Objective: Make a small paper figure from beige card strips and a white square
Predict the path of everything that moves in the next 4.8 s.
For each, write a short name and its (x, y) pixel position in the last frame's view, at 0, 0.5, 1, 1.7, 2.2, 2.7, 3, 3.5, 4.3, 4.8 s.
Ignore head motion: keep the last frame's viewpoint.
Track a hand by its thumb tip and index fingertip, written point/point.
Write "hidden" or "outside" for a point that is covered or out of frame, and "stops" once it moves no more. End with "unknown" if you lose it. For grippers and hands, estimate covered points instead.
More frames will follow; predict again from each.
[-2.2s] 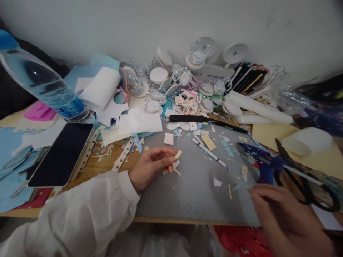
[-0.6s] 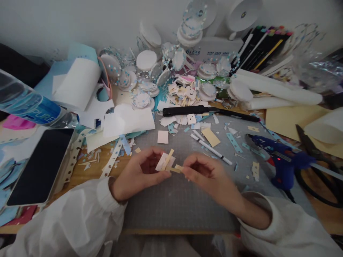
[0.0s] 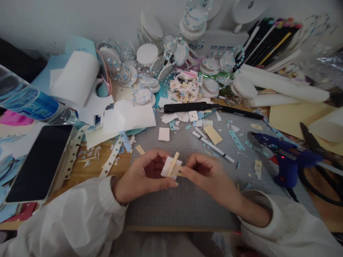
paper figure of white square and beige strips: (171, 167) (172, 168) (176, 165) (174, 165) (179, 178) (174, 173) (175, 173) (173, 169) (172, 162) (172, 162)
beige card rectangle: (213, 134) (213, 134) (213, 134) (213, 134) (213, 134) (210, 134) (211, 134) (177, 174) (160, 168) (157, 135)
left hand: (176, 188)/(172, 164) (176, 189)/(173, 163) (173, 172)/(172, 160) (175, 177)/(170, 163) (174, 182)/(177, 173) (165, 171)/(172, 169) (165, 173)/(174, 170) (170, 170)/(170, 171) (157, 156)/(154, 165) (148, 140)/(145, 128)
right hand: (180, 167)/(189, 174) (181, 169)/(183, 171) (180, 167)/(185, 173) (179, 167)/(186, 176) (235, 132)/(231, 141) (212, 133)/(216, 128) (213, 132)/(214, 129) (181, 165)/(184, 168) (204, 131)/(198, 129) (202, 108)/(203, 110)

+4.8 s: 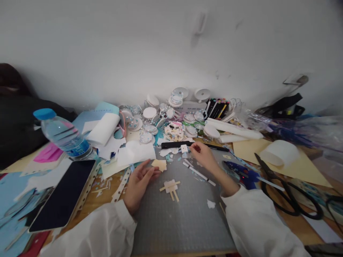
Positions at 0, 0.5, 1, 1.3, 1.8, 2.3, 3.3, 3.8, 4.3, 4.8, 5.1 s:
small white paper piece with dots: (184, 148) (176, 157) (168, 173) hidden hidden hidden hidden hidden hidden hidden hidden
narrow beige card strip: (222, 208) (222, 208) (222, 208) (222, 208) (222, 208) (222, 208) (222, 208) (222, 208) (217, 199) (217, 196) (212, 176)
torn white paper scrap: (211, 204) (211, 204) (211, 204) (211, 204) (211, 204) (211, 204) (211, 204) (211, 204) (211, 204) (214, 192) (207, 171)
left hand: (155, 167)/(151, 160) (162, 175)/(163, 168) (166, 179)/(166, 183) (165, 176)/(165, 181) (157, 170)/(161, 171) (157, 170)/(161, 172) (158, 171)/(161, 171) (159, 171)/(162, 171) (160, 171)/(162, 172) (160, 172)/(163, 173) (169, 186)/(171, 181)
right hand: (188, 145)/(190, 146) (183, 154)/(185, 156) (173, 165)/(175, 163) (186, 134)/(185, 133) (173, 162)/(169, 160) (184, 152)/(179, 150) (215, 182)/(211, 177) (230, 213)/(225, 198) (222, 206)/(220, 199) (221, 197)/(220, 196) (213, 172)/(213, 173)

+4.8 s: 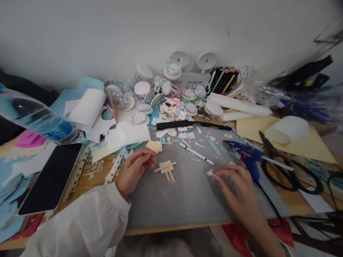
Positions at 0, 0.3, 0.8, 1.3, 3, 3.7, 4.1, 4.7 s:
paper figure of white square and beige strips: (166, 168) (166, 168) (166, 168) (166, 168) (166, 168) (168, 172) (168, 172) (169, 178)
narrow beige card strip: (213, 177) (210, 159) (179, 160) (179, 161) (160, 157) (174, 152) hidden hidden
torn white paper scrap: (210, 173) (205, 152) (175, 154) (179, 154) hidden hidden hidden hidden
left hand: (151, 155)/(155, 156) (162, 168)/(164, 163) (174, 169)/(174, 164) (179, 165)/(178, 174) (160, 160)/(162, 164) (165, 176)/(166, 167) (166, 176)/(165, 172) (166, 174)/(165, 173)
right hand: (217, 177)/(216, 176) (211, 153)/(210, 154) (181, 152)/(181, 156) (192, 156)/(190, 146) (252, 157)/(240, 157) (176, 151)/(179, 153) (171, 165)/(174, 167) (171, 166)/(175, 169)

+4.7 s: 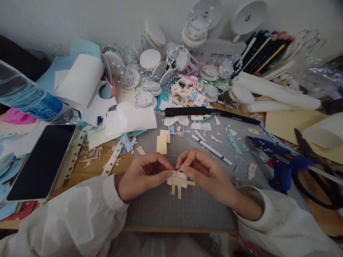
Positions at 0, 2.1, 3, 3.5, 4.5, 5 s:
blue hot glue gun: (279, 157) (282, 160) (221, 149) (217, 152) (216, 152) (236, 139)
left hand: (174, 174)/(172, 172) (173, 168)/(175, 165) (172, 163)/(173, 163) (171, 165)/(173, 165) stops
right hand: (183, 168)/(187, 170) (268, 174)/(277, 174) (210, 155)/(214, 161) (208, 159)/(211, 156) (207, 160)/(211, 154) (222, 145)/(230, 142)

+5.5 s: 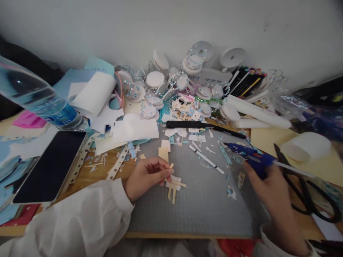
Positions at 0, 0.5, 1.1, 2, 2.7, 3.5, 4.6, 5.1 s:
narrow beige card strip: (171, 166) (172, 169) (176, 168) (183, 167) (183, 171) (179, 178) stops
left hand: (176, 171)/(170, 171) (175, 174)/(168, 178) (166, 164)/(162, 174) (174, 182)/(170, 176) (177, 181)/(176, 177) (177, 182)/(173, 181) (176, 181)/(176, 178) (176, 181)/(176, 180)

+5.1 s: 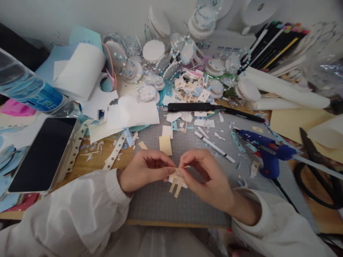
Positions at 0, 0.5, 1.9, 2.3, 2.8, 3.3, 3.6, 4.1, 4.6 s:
paper figure of white square and beige strips: (177, 179) (177, 178) (173, 163) (180, 157) (175, 162) (173, 165) (176, 163) stops
narrow beige card strip: (182, 168) (184, 166) (174, 150) (176, 146) (167, 153) (167, 156) hidden hidden hidden
left hand: (177, 172)/(176, 171) (176, 172)/(175, 171) (170, 156)/(169, 160) (173, 160)/(172, 157) (168, 153)/(168, 157) (168, 154)/(165, 153) (165, 161)/(166, 153) (170, 163)/(171, 156) (173, 165)/(167, 162)
right hand: (182, 172)/(183, 164) (177, 173)/(179, 172) (177, 169)/(177, 162) (186, 158)/(185, 157) (181, 165)/(181, 165) (180, 168)/(179, 169) (181, 165)/(181, 166) (181, 166)/(180, 166) (179, 167)/(178, 169)

